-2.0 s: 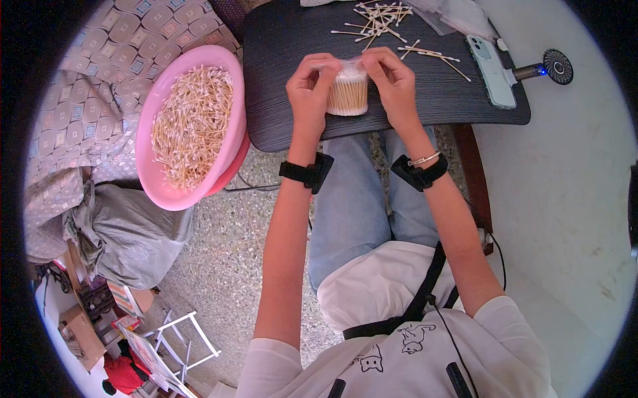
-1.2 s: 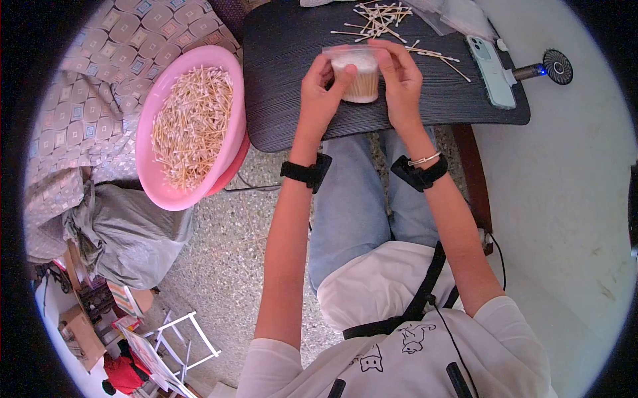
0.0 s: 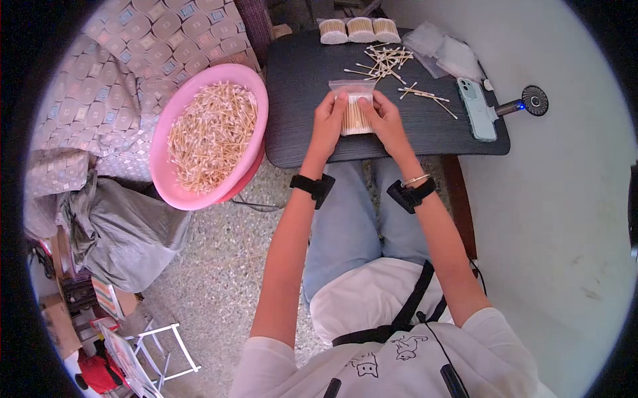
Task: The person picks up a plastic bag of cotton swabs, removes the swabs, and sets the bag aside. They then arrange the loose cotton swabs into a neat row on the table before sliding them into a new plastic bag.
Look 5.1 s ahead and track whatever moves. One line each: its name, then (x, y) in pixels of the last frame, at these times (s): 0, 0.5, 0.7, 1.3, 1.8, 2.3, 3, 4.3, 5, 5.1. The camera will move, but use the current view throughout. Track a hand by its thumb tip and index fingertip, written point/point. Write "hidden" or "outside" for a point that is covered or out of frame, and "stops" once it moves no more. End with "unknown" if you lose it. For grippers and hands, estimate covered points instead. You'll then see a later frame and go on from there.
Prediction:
clear bag filled with cotton swabs: (354, 109) (355, 108) (356, 108) (353, 107) (351, 106) (347, 97) stops
left hand: (343, 94)/(354, 93) (349, 98)/(352, 89) (353, 109)/(351, 86) (359, 109)/(350, 87) (357, 105)/(349, 87) (350, 98)/(338, 83) (345, 97)/(335, 80) (343, 96)/(336, 83) stops

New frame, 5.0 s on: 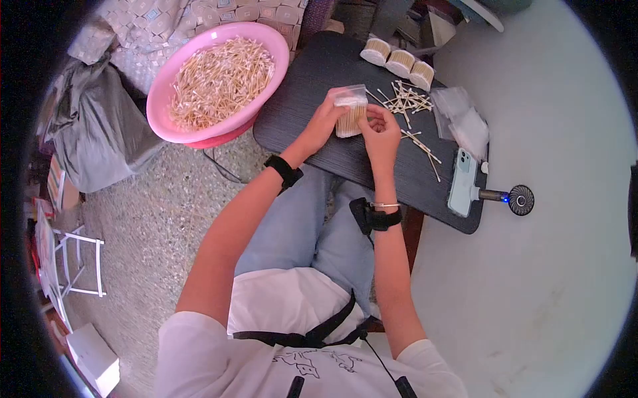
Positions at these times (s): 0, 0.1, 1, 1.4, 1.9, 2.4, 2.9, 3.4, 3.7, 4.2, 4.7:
clear bag filled with cotton swabs: (350, 112) (351, 113) (354, 121) (353, 123) (353, 122) (356, 124) (355, 126) (352, 128) (354, 128) stops
left hand: (347, 107)/(350, 93) (346, 107)/(352, 93) (360, 120)/(360, 105) (357, 115)/(361, 109) (344, 105)/(358, 102) (347, 103)/(361, 98) (349, 105)/(349, 108) stops
right hand: (360, 116)/(367, 107) (360, 116)/(365, 106) (366, 115)/(369, 113) (366, 116)/(369, 113) (372, 114)/(366, 110) (377, 113)/(368, 112) (374, 112)/(370, 110) (372, 115)/(369, 124) (374, 112)/(372, 113) (378, 115)/(373, 119) (376, 115)/(368, 121)

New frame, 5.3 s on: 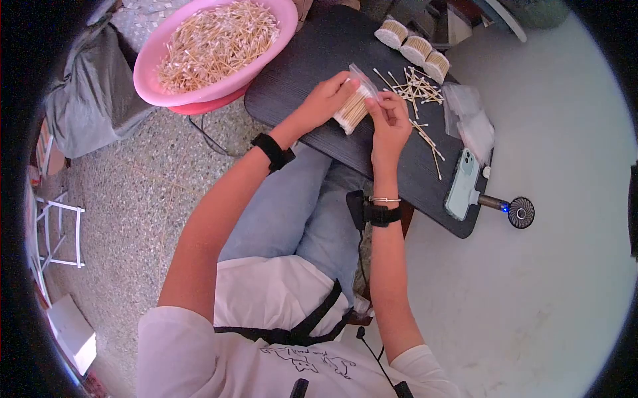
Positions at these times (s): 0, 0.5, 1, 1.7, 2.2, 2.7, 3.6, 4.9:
clear bag filled with cotton swabs: (355, 102) (353, 90) (366, 90) (357, 102) (359, 99) (359, 102) (356, 92) (370, 13)
left hand: (355, 82)/(361, 83) (341, 65)/(360, 65) (351, 79)/(362, 72) (359, 87)/(361, 87) (359, 95)/(366, 82) (360, 99)/(359, 94) (361, 77)/(359, 74) (367, 6)/outside
right hand: (367, 102)/(375, 102) (372, 95)/(375, 80) (353, 102)/(391, 78) (362, 101)/(368, 86) (366, 101)/(385, 81) (368, 101)/(373, 94) (402, 94)/(389, 88) (374, 90)/(378, 86)

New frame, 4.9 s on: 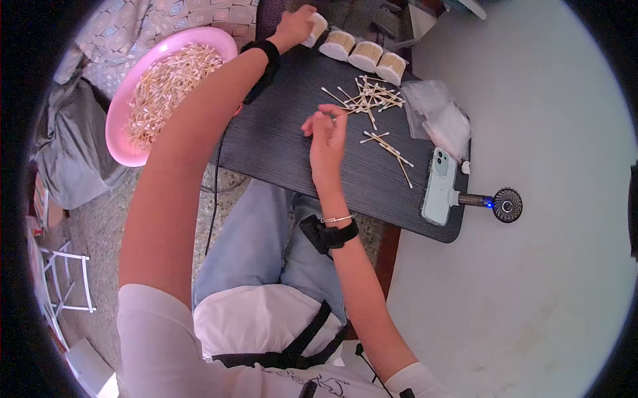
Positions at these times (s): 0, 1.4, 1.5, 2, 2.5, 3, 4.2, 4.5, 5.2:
left hand: (307, 23)/(309, 12) (305, 121)/(308, 85) (301, 135)/(306, 101) (301, 147)/(304, 121) (294, 147)/(297, 124) (295, 136)/(304, 108) (296, 132)/(301, 107) unknown
right hand: (316, 113)/(320, 108) (301, 116)/(301, 115) (301, 117)/(302, 116) (296, 120)/(296, 119) (293, 122)/(294, 120) (289, 129)/(289, 126) (439, 136)/(440, 133) (438, 142)/(438, 128) (420, 139)/(426, 114)

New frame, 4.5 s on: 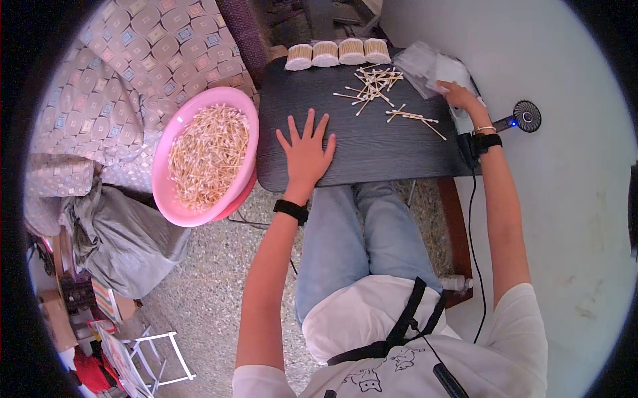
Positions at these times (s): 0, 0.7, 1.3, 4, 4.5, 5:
empty clear zip bag: hidden (421, 68) (351, 127) (308, 148) stops
right hand: (446, 92)/(440, 81) (430, 96)/(423, 74) (379, 145)/(382, 120) unknown

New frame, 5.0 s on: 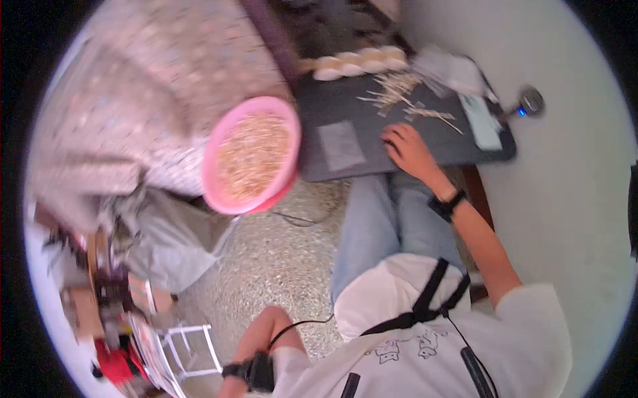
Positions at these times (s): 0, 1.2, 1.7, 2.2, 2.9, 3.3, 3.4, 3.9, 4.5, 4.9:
small bunch of loose cotton swabs: (431, 113) (431, 113) (431, 113) (431, 113) (431, 113) (431, 113) (431, 113) (431, 113) (428, 119) (415, 127)

